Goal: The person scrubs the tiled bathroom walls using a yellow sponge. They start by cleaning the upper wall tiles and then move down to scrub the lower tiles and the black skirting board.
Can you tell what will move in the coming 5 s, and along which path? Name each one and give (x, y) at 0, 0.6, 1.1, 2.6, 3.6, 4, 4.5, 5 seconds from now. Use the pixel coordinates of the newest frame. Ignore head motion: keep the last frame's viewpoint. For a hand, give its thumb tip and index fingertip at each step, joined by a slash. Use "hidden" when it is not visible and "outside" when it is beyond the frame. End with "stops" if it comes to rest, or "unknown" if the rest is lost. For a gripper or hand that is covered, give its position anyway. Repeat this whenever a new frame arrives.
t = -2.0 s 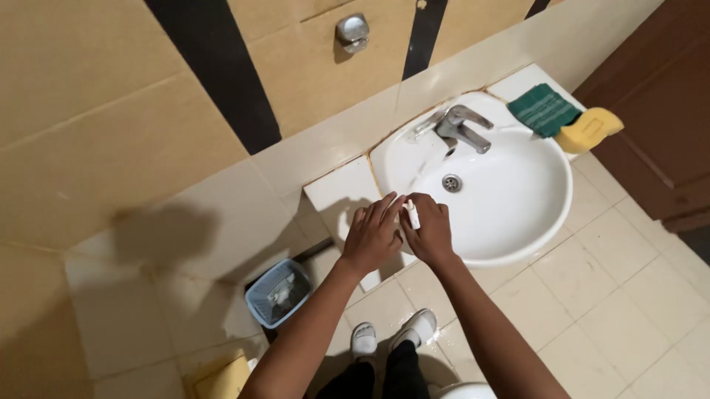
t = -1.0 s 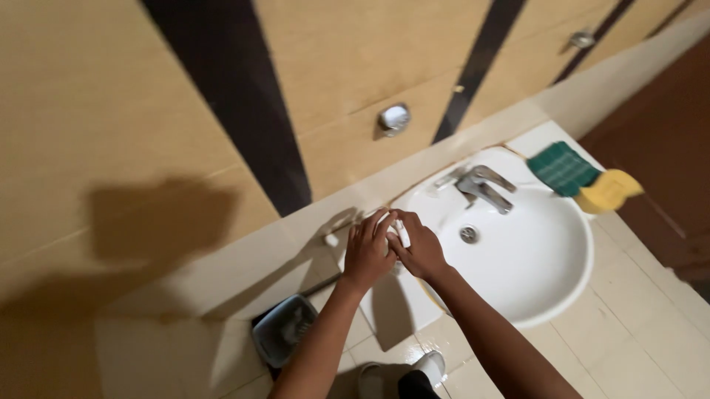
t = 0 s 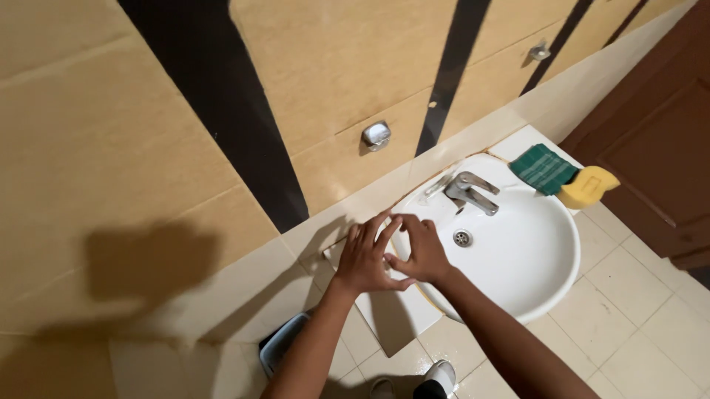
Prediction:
yellow sponge: (588, 187) (588, 187) (500, 198) (506, 216) outside outside outside outside
left hand: (409, 280)/(398, 217) (497, 226)/(489, 188) (474, 244)/(471, 217) (481, 238)/(492, 220) outside outside outside outside
right hand: (388, 260)/(393, 219) (483, 210)/(486, 186) (482, 232)/(487, 209) (502, 242)/(501, 198) outside outside outside outside

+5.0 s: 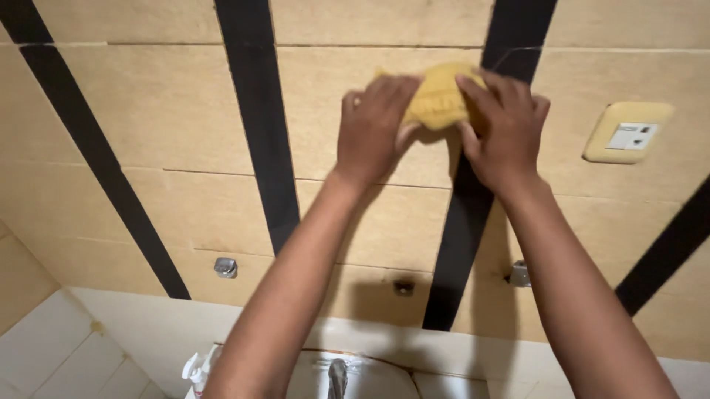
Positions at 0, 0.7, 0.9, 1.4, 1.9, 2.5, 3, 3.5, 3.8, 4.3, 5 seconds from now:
yellow sponge: (438, 98) (413, 244) (420, 206) (477, 92) (458, 215) (483, 140) (499, 169) (483, 251) (509, 159) (512, 163) (501, 254)
left hand: (422, 130)/(419, 79) (395, 258)/(401, 236) (399, 225)/(403, 196) (452, 123)/(459, 78) (436, 237)/(444, 208) (462, 161)/(467, 128) (477, 194)/(483, 157) (460, 268)/(471, 239) (482, 178)/(498, 138) (484, 184)/(504, 151) (475, 268)/(493, 247)
right hand: (462, 129)/(461, 80) (431, 262)/(427, 239) (439, 225)/(434, 196) (507, 120)/(501, 77) (480, 239)/(471, 210) (510, 162)/(512, 127) (527, 192)/(518, 157) (505, 271)/(497, 243) (538, 174)/(535, 143) (539, 193)/(530, 154) (523, 277)/(515, 247)

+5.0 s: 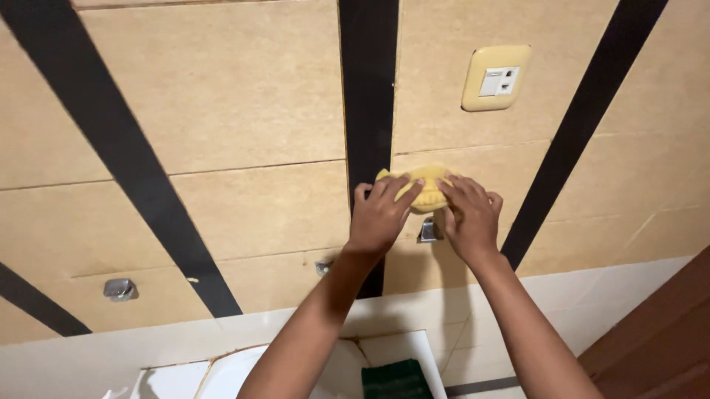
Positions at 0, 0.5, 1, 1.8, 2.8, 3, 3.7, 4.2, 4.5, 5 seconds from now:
yellow sponge: (428, 188) (416, 176) (391, 178) (365, 176) (394, 45) (394, 65) (396, 79) (385, 123) (385, 168) (402, 153)
left hand: (408, 203)/(420, 181) (387, 190)/(405, 164) (367, 200)/(381, 170) (344, 197)/(345, 165) (366, 79)/(372, 18) (368, 95)/(372, 43) (369, 113)/(376, 62) (361, 145)/(364, 105) (366, 193)/(367, 163) (380, 175)/(382, 145)
right hand: (448, 208)/(439, 181) (437, 196)/(435, 171) (416, 201)/(410, 171) (392, 198)/(387, 168) (433, 68)/(415, 21) (430, 92)/(415, 44) (427, 106)/(417, 58) (412, 143)/(403, 104) (412, 186)/(398, 157) (426, 172)/(416, 138)

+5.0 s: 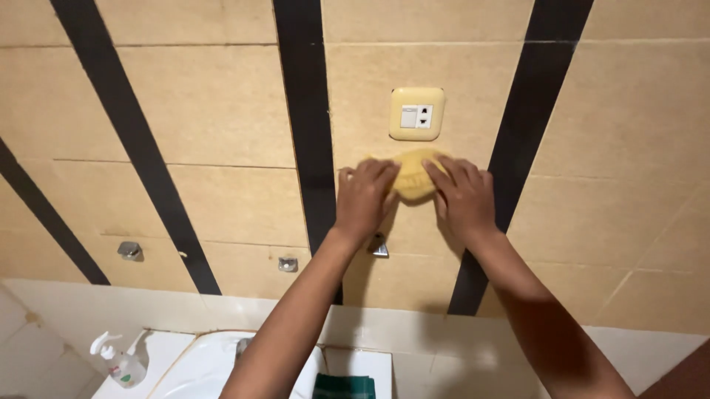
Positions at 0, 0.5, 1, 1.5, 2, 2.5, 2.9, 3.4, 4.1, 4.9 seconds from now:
yellow sponge: (415, 175) (473, 98) (461, 159) (448, 194) (457, 202) (456, 246) (461, 121) (455, 126) (469, 141) (505, 53)
left hand: (395, 194)/(397, 167) (443, 122)/(450, 81) (436, 183)/(442, 149) (420, 209)/(429, 184) (435, 225)/(438, 195) (432, 269)/(434, 240) (431, 141)/(435, 107) (430, 147)/(432, 117) (440, 162)/(448, 132) (470, 82)/(474, 40)
right hand: (438, 193)/(427, 163) (501, 125)/(490, 86) (489, 184)/(479, 146) (474, 212)/(463, 183) (483, 219)/(471, 189) (482, 259)/(466, 235) (504, 135)/(487, 110) (490, 147)/(474, 116) (497, 167)/(485, 132) (536, 83)/(523, 43)

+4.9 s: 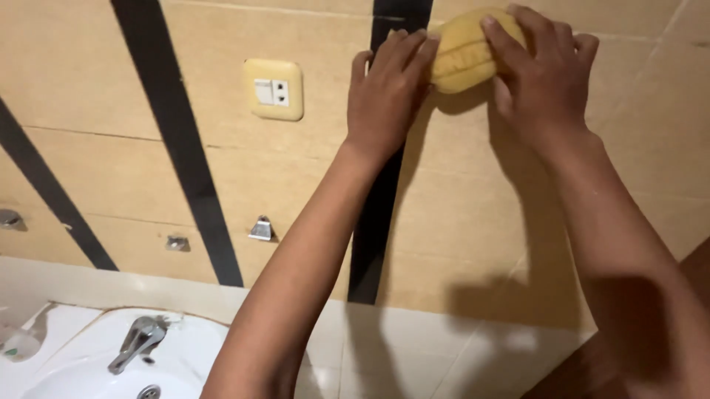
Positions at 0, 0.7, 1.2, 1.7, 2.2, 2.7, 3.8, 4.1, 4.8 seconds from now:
yellow sponge: (467, 52) (445, 224) (433, 295) (474, 102) (476, 161) (464, 281) (541, 149) (531, 217) (522, 352)
left hand: (427, 81)/(433, 34) (420, 239)/(427, 216) (412, 308)/(419, 286) (434, 114)/(445, 81) (449, 182)/(455, 152) (441, 295)/(449, 278) (505, 167)/(521, 131) (497, 239)/(513, 208) (493, 369)/(507, 354)
right hand: (500, 87)/(488, 42) (470, 242)/(460, 218) (459, 305)/(445, 285) (507, 131)/(488, 89) (507, 183)/(491, 147) (488, 298)/(476, 275) (566, 174)/(560, 135) (557, 242)/(550, 208) (550, 368)/(541, 343)

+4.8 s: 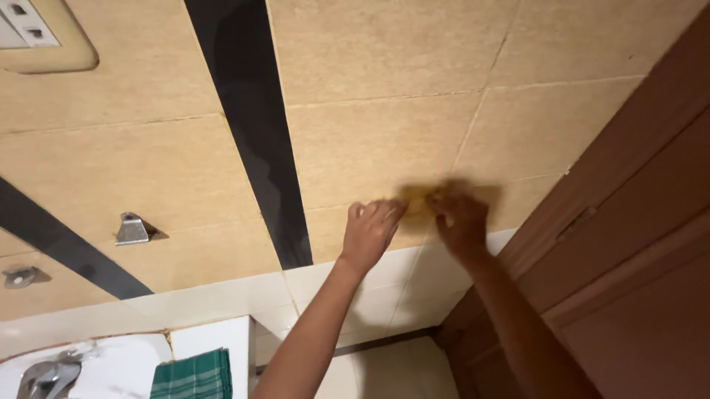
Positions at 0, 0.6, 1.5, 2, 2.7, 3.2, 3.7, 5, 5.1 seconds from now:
yellow sponge: (417, 204) (430, 139) (453, 33) (460, 112) (437, 231) (466, 114) outside (394, 52) (394, 57)
left hand: (396, 221)/(405, 205) (393, 160)/(404, 127) (417, 67)/(430, 18) (424, 136)/(440, 107) (415, 238)/(424, 229) (420, 140)/(436, 102) (353, 29)/outside (347, 73)/(372, 26) (351, 77)/(374, 33)
right hand: (440, 214)/(431, 195) (457, 157)/(445, 121) (490, 59)/(476, 22) (494, 133)/(480, 111) (461, 228)/(453, 216) (497, 143)/(489, 98) (448, 30)/outside (434, 95)/(419, 37) (435, 96)/(420, 43)

